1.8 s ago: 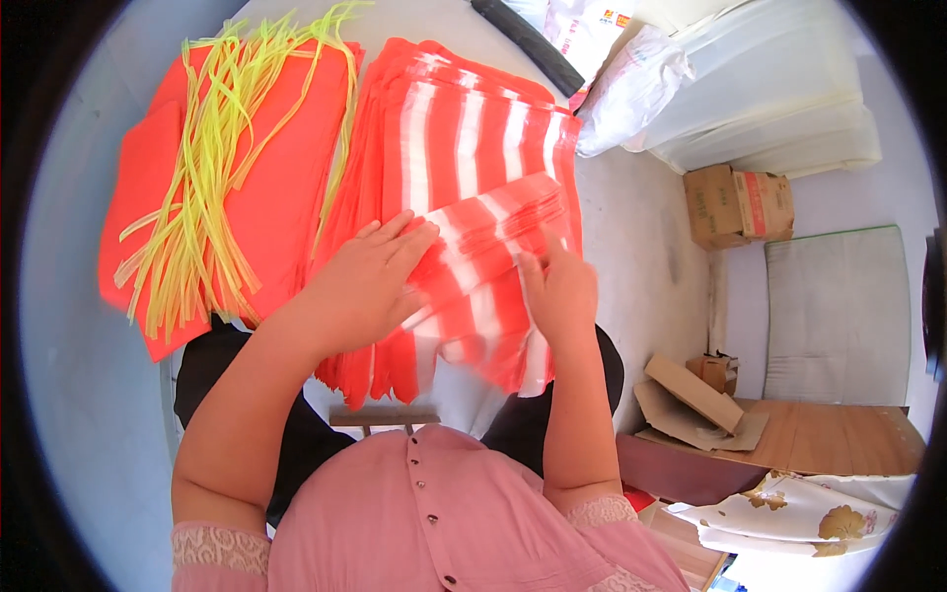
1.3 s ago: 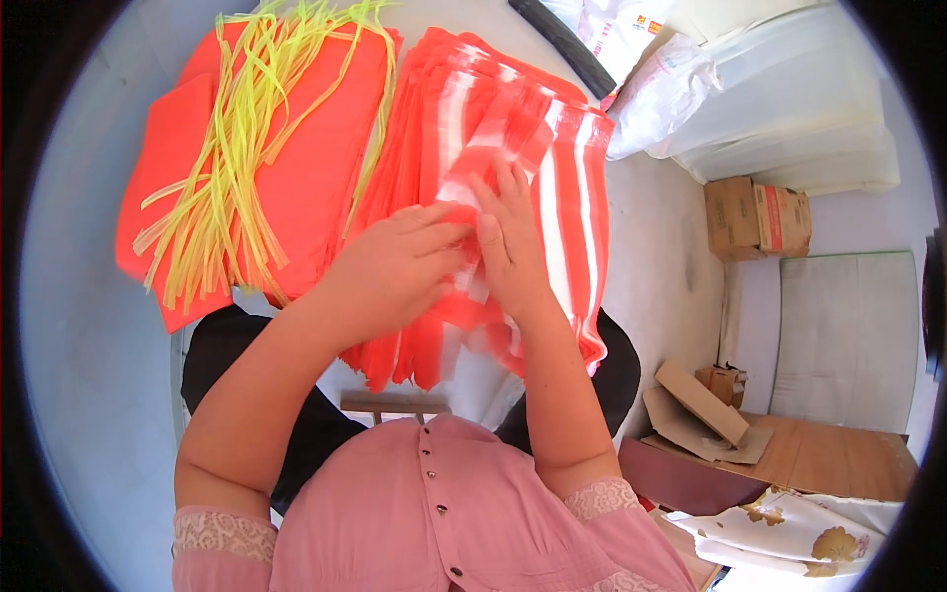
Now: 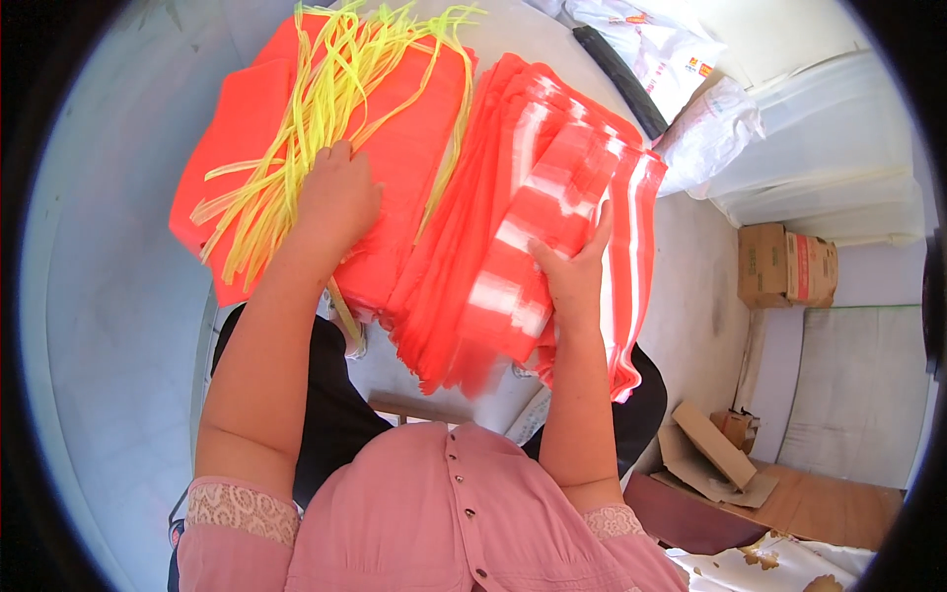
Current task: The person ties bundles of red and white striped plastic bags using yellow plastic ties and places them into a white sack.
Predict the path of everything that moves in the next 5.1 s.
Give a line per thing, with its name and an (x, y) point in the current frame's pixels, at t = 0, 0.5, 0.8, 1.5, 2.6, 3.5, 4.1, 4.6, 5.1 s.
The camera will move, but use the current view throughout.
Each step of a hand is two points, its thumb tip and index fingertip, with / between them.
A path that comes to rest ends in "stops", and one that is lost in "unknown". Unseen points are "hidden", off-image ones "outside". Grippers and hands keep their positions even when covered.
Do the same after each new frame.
folded bundle of red and white striped bags: (539, 244) (555, 252) (545, 253) (534, 253) (498, 259) (491, 262) (495, 268) (495, 270) (494, 257)
yellow plastic tie: (410, 101) (410, 101) (410, 101) (500, 141) (581, 300) (515, 179) (538, 228) (548, 234) (529, 255)
left hand: (371, 186)/(359, 164) (444, 181)/(462, 178) (426, 183)/(414, 150) (504, 240)/(506, 276) (474, 235)/(471, 208) (489, 212)/(496, 193) (507, 213)/(503, 210) (510, 223)/(509, 218) (473, 196)/(454, 195)
right hand: (535, 240)/(604, 202) (568, 240)/(564, 215) (556, 242)/(551, 216) (564, 235)/(527, 216) (624, 322)/(617, 329) (527, 221)/(522, 195) (534, 242)/(538, 211) (527, 236)/(529, 221) (553, 268)/(539, 276)

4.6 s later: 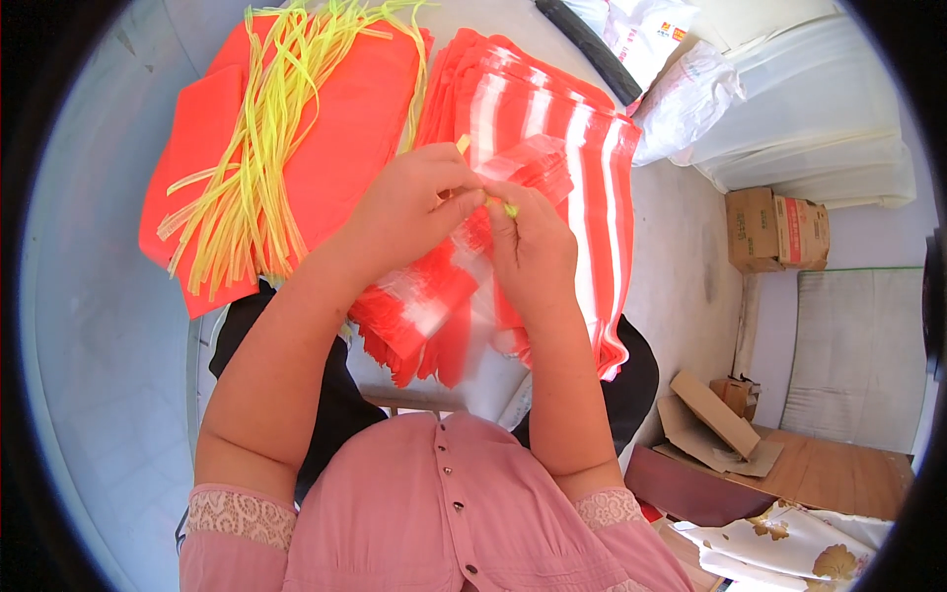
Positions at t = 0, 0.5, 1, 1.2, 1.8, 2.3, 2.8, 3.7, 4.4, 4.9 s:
folded bundle of red and white striped bags: (459, 252) (460, 237) (471, 244) (468, 245) (464, 246) (462, 251) (465, 250) (466, 247) (476, 239) (486, 220)
yellow plastic tie: (503, 207) (489, 231) (471, 231) (466, 233) (453, 221) (511, 212) (484, 219) (480, 236) (474, 229) (499, 223)
left hand: (470, 201)/(469, 195) (432, 177)/(413, 178) (409, 219)/(386, 224) (403, 219)/(383, 222) (449, 206)/(435, 221) (474, 212)/(472, 200) (464, 227)/(455, 220) (456, 222)/(447, 217) (467, 223)/(440, 227) (472, 190)/(487, 188)
right hand: (490, 212)/(491, 196) (525, 244)/(511, 254) (536, 232)/(532, 242) (546, 234)/(535, 254) (467, 230)/(468, 232) (475, 221)/(475, 217) (483, 229)/(484, 208) (489, 253)/(498, 230) (524, 237)/(535, 203) (495, 266)/(537, 199)

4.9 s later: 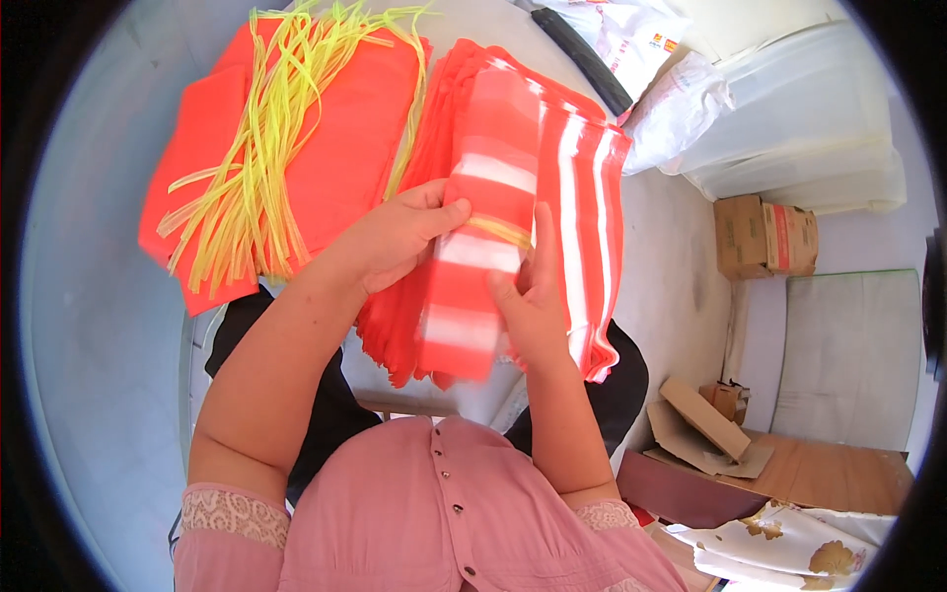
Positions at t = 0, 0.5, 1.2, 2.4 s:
folded bundle of red and white striped bags: (482, 225) (506, 256) (497, 251) (501, 257)
yellow plastic tie: (496, 228) (522, 252) (483, 248) (505, 247)
left hand: (470, 196)/(484, 194) (512, 222)/(510, 181) (500, 366)/(530, 318) (451, 295)/(488, 243)
right hand: (491, 269)/(532, 206) (526, 270)/(534, 236) (475, 212)/(484, 161) (523, 274)/(542, 231)

